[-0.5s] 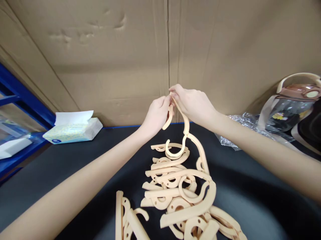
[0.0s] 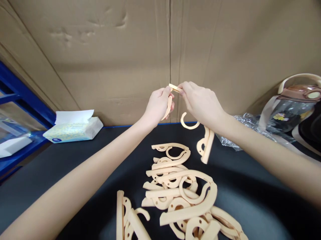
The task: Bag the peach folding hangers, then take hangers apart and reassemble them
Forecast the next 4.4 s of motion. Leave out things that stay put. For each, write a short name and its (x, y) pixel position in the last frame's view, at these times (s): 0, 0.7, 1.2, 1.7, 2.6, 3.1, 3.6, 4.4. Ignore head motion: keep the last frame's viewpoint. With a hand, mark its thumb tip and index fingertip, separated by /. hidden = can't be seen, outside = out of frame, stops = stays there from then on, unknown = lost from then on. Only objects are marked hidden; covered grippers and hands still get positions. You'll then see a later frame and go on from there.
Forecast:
peach folding hanger: (198, 125) (220, 114) (199, 120) (173, 103) (171, 118) (174, 124) (190, 114) (209, 118)
left hand: (170, 88)/(174, 98) (157, 119)/(155, 118) (182, 122)/(178, 129) (175, 120)/(185, 112) (177, 115)/(173, 132) (182, 116)/(170, 129) (181, 117)/(181, 119) (180, 117)/(179, 120)
right hand: (183, 93)/(180, 94) (197, 83)/(191, 89) (207, 82)/(209, 77) (204, 81)/(198, 68) (186, 119)/(182, 119) (185, 119)/(187, 123) (179, 109)/(180, 113) (196, 101)/(190, 108)

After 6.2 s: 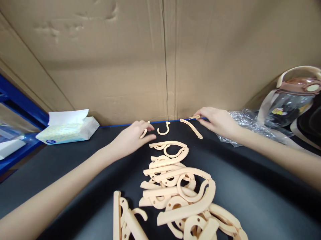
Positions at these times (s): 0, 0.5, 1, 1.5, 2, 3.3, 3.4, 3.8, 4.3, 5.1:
peach folding hanger: (196, 118) (194, 126) stops
peach folding hanger: (173, 149) (177, 147) (201, 122) (216, 121) (172, 108) (168, 122) (168, 120) (165, 123) (175, 120) (182, 112)
small peach hanger clip: (144, 131) (138, 134) stops
left hand: (154, 135)/(152, 131) (167, 145)/(164, 144) (172, 104)/(172, 116) (152, 109)/(147, 120) (156, 109)/(165, 126) (174, 116)/(160, 136) (175, 119)/(165, 137) (167, 117)/(165, 132) (178, 123)/(177, 131) (179, 123)/(176, 132)
right hand: (198, 117)/(196, 119) (199, 128)/(193, 130) (183, 106)/(179, 105) (184, 98)/(184, 107) (201, 90)/(204, 88) (183, 124)/(177, 124) (180, 119)/(177, 123) (190, 116)/(192, 119) (172, 111)/(172, 122) (190, 114)/(185, 117)

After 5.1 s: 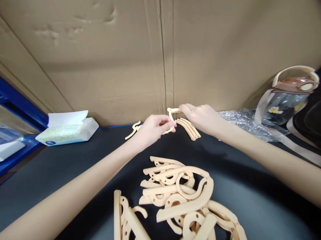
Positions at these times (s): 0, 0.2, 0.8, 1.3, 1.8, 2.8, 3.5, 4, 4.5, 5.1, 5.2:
peach folding hanger: (181, 112) (204, 123) (198, 123) (174, 112) (184, 132) (196, 124) (192, 127) hidden hidden hidden hidden
peach folding hanger: (188, 191) (188, 191) (188, 191) (188, 191) (188, 191) (188, 191) (194, 176) (202, 161) (218, 138) (221, 118) (212, 119)
peach hanger hook: hidden (170, 121) (165, 129) hidden hidden (163, 129) stops
small peach hanger clip: hidden hidden hidden hidden (164, 122) (144, 132) (144, 132) (144, 132) (144, 132) hidden hidden
left hand: (178, 123)/(174, 132) (176, 123)/(174, 130) (169, 114)/(171, 128) (170, 116)/(173, 123) (166, 114)/(167, 125) (164, 185)/(163, 167) (165, 159)/(159, 169) (183, 133)/(183, 141) (177, 119)/(175, 130) (148, 116)/(147, 121) (153, 113)/(160, 127)
right hand: (188, 114)/(184, 116) (186, 110)/(185, 116) (196, 102)/(197, 92) (180, 112)/(180, 111) (179, 120)/(178, 129) (204, 130)/(198, 133) (179, 161)/(180, 160) (184, 131)/(185, 135) (187, 114)/(186, 118) (203, 94)/(200, 94) unknown

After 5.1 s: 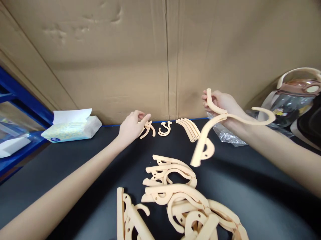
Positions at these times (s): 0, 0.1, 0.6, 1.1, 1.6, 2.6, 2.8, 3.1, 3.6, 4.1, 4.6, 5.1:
peach folding hanger: (225, 118) (215, 119) (166, 123) (167, 133) (160, 135) (189, 120) (181, 115) (211, 130) (209, 135) (207, 133) (209, 131) (187, 125)
curved peach hanger arm: hidden hidden hidden hidden (193, 115) (196, 124) (197, 126) (198, 128) stops
peach hanger hook: hidden hidden hidden hidden hidden hidden hidden (171, 121) (178, 129) (178, 131) (182, 133) (178, 131)
left hand: (151, 115)/(150, 120) (157, 112)/(163, 126) (168, 124)/(166, 130) (176, 128)/(169, 136) (171, 122)/(165, 131) (171, 120)/(173, 125) (175, 122)/(176, 128) (173, 117)/(176, 122) (179, 122)/(176, 121) (177, 138)/(181, 139) (179, 140)/(179, 141) (176, 128)/(175, 133)

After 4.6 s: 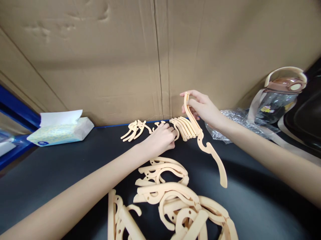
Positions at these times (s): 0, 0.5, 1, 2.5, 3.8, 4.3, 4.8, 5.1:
peach folding hanger: (199, 130) (178, 124) (163, 108) (193, 121) (190, 128) stops
peach folding hanger: (177, 201) (177, 201) (177, 201) (177, 201) (177, 208) (168, 224) (166, 215) (182, 165)
peach hanger hook: (175, 133) (170, 130) (165, 128) stops
left hand: (172, 140)/(172, 141) (169, 128)/(168, 133) (156, 114)/(162, 121) (145, 131)/(144, 133) (160, 182)/(157, 178) outside/(140, 214) outside/(147, 180) (152, 132)/(156, 137)
right hand: (186, 104)/(179, 96) (188, 100)/(191, 97) (181, 111)/(179, 108) (200, 129)/(198, 131) (178, 214)/(185, 198) outside/(175, 229) (149, 214)/(160, 211) (162, 131)/(171, 147)

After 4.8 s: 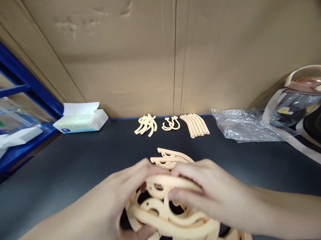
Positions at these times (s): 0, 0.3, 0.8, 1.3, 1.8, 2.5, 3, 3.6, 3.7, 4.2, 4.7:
peach folding hanger: (181, 200) (199, 155) (217, 125) (230, 113) (171, 112) (161, 124) (168, 123) (181, 117) (181, 112) (186, 104) (207, 106)
small peach hanger clip: hidden hidden (167, 120) (147, 120) (148, 117) hidden hidden hidden hidden hidden hidden
curved peach hanger arm: hidden hidden hidden hidden hidden (197, 114) (205, 121) stops
left hand: (149, 221)/(165, 167) (172, 122)/(174, 128) (176, 95)/(174, 109) (154, 113)/(149, 115) (172, 119)/(175, 116) (169, 115)/(162, 127) (173, 115)/(173, 124) (175, 110)/(178, 109) (176, 111)/(180, 111) (179, 105)/(180, 120) (175, 114)/(172, 120)
right hand: (168, 195)/(177, 195) (183, 122)/(188, 138) (190, 104)/(188, 109) (205, 93)/(198, 93) (188, 115)/(189, 108) (197, 113)/(196, 121) (200, 112)/(204, 120) (182, 112)/(180, 118) (186, 109)/(184, 112) (194, 106)/(195, 109) (200, 105)/(200, 112)

